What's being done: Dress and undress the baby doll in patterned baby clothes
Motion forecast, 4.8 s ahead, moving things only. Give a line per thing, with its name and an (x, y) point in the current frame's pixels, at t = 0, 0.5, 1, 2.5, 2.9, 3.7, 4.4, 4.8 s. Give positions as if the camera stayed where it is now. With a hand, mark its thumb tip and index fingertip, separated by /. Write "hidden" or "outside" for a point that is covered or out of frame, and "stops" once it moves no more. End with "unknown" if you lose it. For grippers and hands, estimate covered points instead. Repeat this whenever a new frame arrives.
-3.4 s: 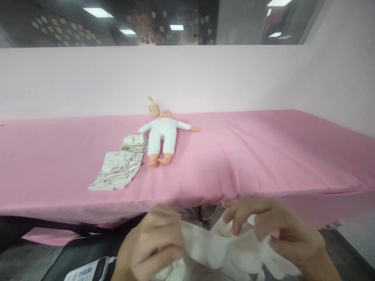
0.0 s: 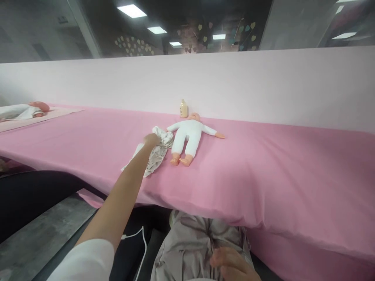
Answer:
white baby shirt with orange print: (153, 160) (153, 160) (141, 161) (255, 165) (255, 154) (262, 163) (233, 126) (244, 166)
left hand: (162, 138)/(157, 136) (160, 153)/(156, 146) (157, 164)/(153, 150) (254, 174)/(253, 155) (239, 161)/(238, 151) (242, 167)/(242, 169) (218, 143)/(223, 142) (233, 125)/(234, 122)

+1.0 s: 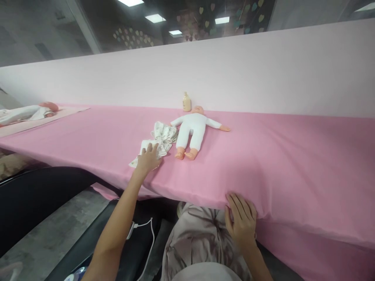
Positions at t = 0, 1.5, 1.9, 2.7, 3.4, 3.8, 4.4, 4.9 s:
white baby shirt with orange print: (147, 154) (262, 156) (261, 145) (270, 154) (239, 115) (252, 157) (236, 170) (231, 172)
left hand: (163, 157)/(158, 144) (261, 165)/(259, 146) (245, 152)/(243, 142) (248, 159)/(248, 161) (224, 134)/(229, 133) (241, 114)/(240, 111) (231, 118)/(235, 126) (249, 139)/(243, 136)
right hand: (228, 205)/(227, 196) (266, 179)/(266, 165) (275, 145)/(273, 140) (267, 142)/(268, 143) (270, 63)/(262, 83) (254, 80)/(244, 98) (225, 131)/(232, 124) (235, 145)/(244, 139)

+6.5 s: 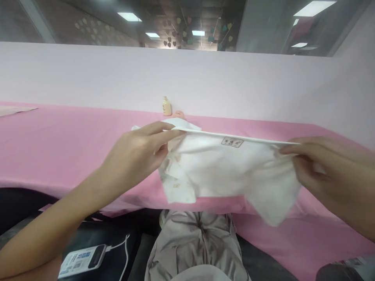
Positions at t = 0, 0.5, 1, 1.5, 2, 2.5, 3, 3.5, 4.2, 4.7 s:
baby doll: (178, 122) (178, 122) (178, 122) (178, 122) (178, 122) (178, 122) (178, 110) (179, 108) (210, 138) (203, 132)
white baby shirt with orange print: (229, 168) (240, 212) (233, 208) (210, 153) (209, 148) (207, 144) (189, 142) stops
left hand: (166, 141)/(182, 138) (159, 149)/(164, 152) (170, 169)/(156, 170) (185, 126)/(175, 128) (190, 130)/(188, 130) (190, 129)/(188, 126) (174, 119)/(162, 120) (184, 105)/(179, 97) (214, 136)/(210, 128) (192, 124)/(193, 128)

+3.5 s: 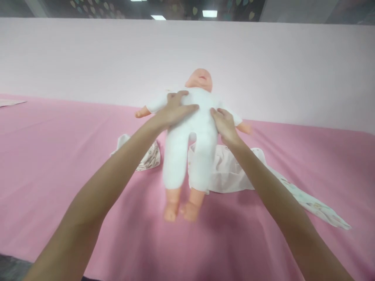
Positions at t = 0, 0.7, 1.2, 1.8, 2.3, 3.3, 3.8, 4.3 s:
baby doll: (193, 125) (237, 167) (233, 168) (233, 174) (233, 169) (229, 171) (228, 166) (224, 168)
white baby shirt with orange print: (229, 169) (229, 169) (229, 169) (229, 169) (223, 168) (208, 167) (201, 165) (198, 167)
left hand: (198, 109)/(188, 95) (245, 163)/(235, 145) (206, 137)/(206, 140) (194, 130)/(194, 132) unknown
right hand: (211, 110)/(212, 111) (253, 150)/(251, 148) (229, 146)/(227, 141) (212, 136)/(209, 127) (208, 140)/(202, 130) (212, 142)/(213, 134) (237, 134)/(243, 140) (226, 135)/(225, 138)

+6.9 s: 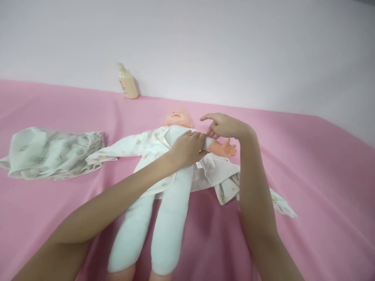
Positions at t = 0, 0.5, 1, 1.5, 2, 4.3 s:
baby doll: (171, 170) (168, 170) (166, 171) (159, 169) (162, 175) (169, 168)
white baby shirt with orange print: (164, 152) (181, 159) (196, 165) (192, 156) (194, 157) (157, 163)
left hand: (207, 149)/(203, 143) (208, 148)/(204, 139) (205, 141)/(200, 130) (186, 125)/(195, 102) (188, 129)/(197, 116) (167, 127)/(171, 127)

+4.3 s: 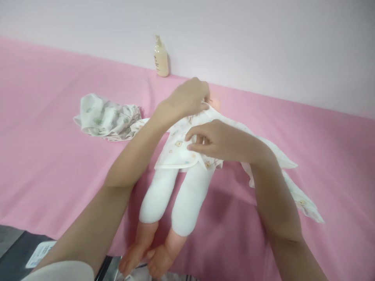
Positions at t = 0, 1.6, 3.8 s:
white baby shirt with orange print: (193, 140) (199, 133) (207, 137)
left hand: (205, 107)/(207, 108) (204, 132)/(207, 108) outside
right hand: (192, 145)/(191, 148) (208, 118)/(215, 110) (271, 174)/(285, 163)

